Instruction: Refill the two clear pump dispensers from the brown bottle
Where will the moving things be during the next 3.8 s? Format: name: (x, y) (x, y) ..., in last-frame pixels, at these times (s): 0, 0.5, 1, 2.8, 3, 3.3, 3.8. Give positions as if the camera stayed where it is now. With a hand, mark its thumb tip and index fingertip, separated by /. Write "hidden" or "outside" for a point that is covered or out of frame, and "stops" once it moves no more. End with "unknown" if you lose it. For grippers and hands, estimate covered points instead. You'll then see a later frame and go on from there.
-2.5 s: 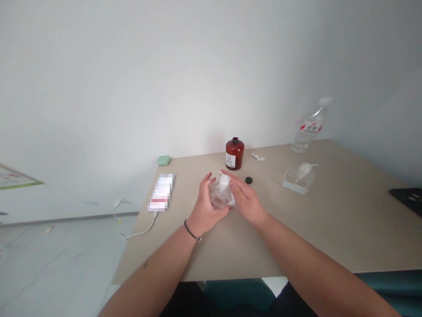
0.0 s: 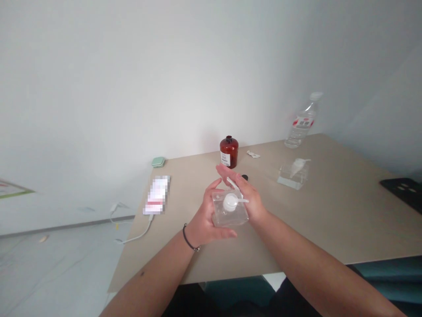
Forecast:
clear square pump dispenser: (229, 209) (220, 195) (219, 196) (219, 191) (220, 193) (222, 191) (206, 183)
crumpled white tissue: (234, 186) (235, 205) (233, 210) hidden hidden (237, 192) hidden
left hand: (235, 234)/(223, 188) (210, 198)/(205, 174) (226, 215)/(208, 176) (229, 207)/(213, 178) (229, 209)/(213, 176) (232, 204)/(211, 179) (217, 190)/(208, 180)

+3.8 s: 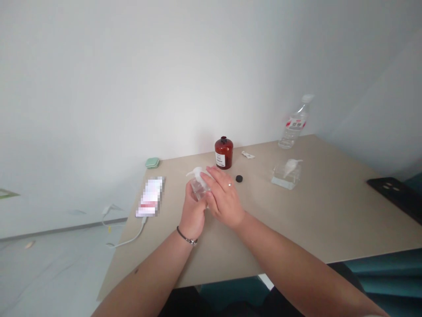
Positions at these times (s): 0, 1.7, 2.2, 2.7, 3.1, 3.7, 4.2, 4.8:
clear square pump dispenser: (200, 184) (218, 202) (231, 220) (206, 188) (196, 175) (191, 176) (190, 173) (190, 168)
clear square pump dispenser: (286, 175) (286, 175) (286, 175) (286, 175) (285, 173) (209, 173) (205, 170) (205, 166)
crumpled white tissue: hidden hidden (236, 199) (311, 208) stops
left hand: (211, 191)/(202, 181) (227, 224)/(222, 188) (240, 246)/(211, 182) unknown

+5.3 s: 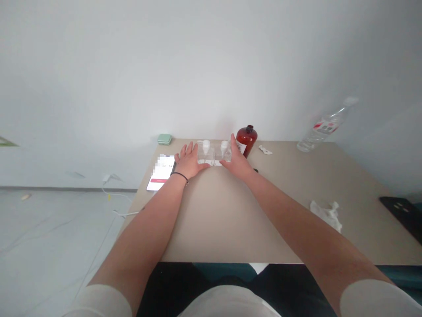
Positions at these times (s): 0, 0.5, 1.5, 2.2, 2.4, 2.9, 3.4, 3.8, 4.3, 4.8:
brown bottle with white label: (246, 141) (246, 141) (243, 191) (258, 220) (260, 224) (253, 235) (249, 227) (247, 222) (244, 214) (244, 215)
small black bottle cap: (256, 171) (256, 171) (256, 171) (256, 171) (256, 171) (256, 171) (256, 171) (256, 171) (267, 162) (281, 197)
crumpled white tissue: (327, 215) (327, 215) (327, 215) (304, 217) (305, 235) (317, 234) (308, 209) (315, 208) (326, 206) (326, 206)
left hand: (209, 164)/(197, 143) (218, 163)/(200, 140) (252, 212)/(245, 179) (252, 240)/(267, 208) (252, 242)/(268, 212) (253, 240)/(265, 229) (245, 225)/(257, 223) (243, 224)/(258, 218) (241, 215)/(253, 208) (241, 219)/(257, 211)
right hand: (219, 162)/(231, 134) (249, 143)/(266, 128) (316, 207)/(313, 193) (296, 213)/(292, 217) (300, 223)/(294, 232) (317, 258)/(305, 261) (311, 215)/(298, 213) (277, 179)/(272, 172) (265, 167)/(261, 162) (280, 200)/(275, 197)

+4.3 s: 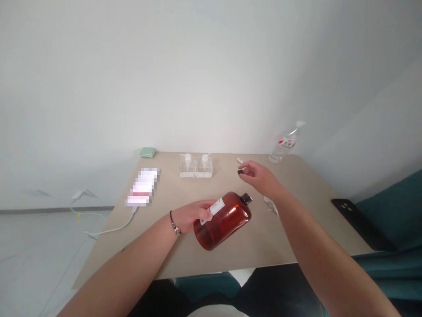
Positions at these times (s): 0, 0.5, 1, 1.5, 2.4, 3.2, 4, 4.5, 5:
brown bottle with white label: (222, 220) (222, 222) (224, 227) (221, 228) (224, 216) (231, 204) (241, 204) (233, 213) (224, 212)
small black bottle cap: (241, 172) (247, 201) (253, 210) (250, 209) (246, 192) (249, 189) (265, 193) (248, 181) (231, 197)
left hand: (214, 219)/(228, 213) (214, 223)/(230, 215) (216, 226)/(230, 220) (214, 224)/(229, 220) (217, 215)/(230, 208) (232, 222)/(229, 191) (234, 226)/(230, 188) (234, 237)/(245, 204) (234, 243)/(220, 181)
right hand: (239, 176)/(236, 172) (246, 203)/(244, 201) (250, 204)/(257, 214) (248, 214)/(244, 210) (268, 195)/(269, 187) (264, 186)/(238, 181) (242, 204)/(256, 182) (245, 202)/(245, 180) (257, 208)/(234, 190)

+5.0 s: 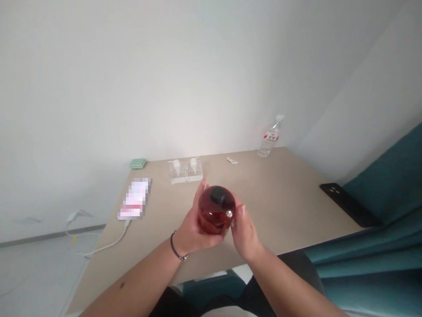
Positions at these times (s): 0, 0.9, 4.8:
brown bottle with white label: (216, 211) (206, 211) (190, 230)
small black bottle cap: (217, 195) (194, 181) (182, 222)
crumpled white tissue: hidden (227, 216) (284, 194)
left hand: (223, 240)/(207, 182) (215, 225)/(198, 191) (208, 249)/(172, 208)
right hand: (239, 203)/(218, 189) (214, 242)/(226, 205) (289, 185)/(276, 181)

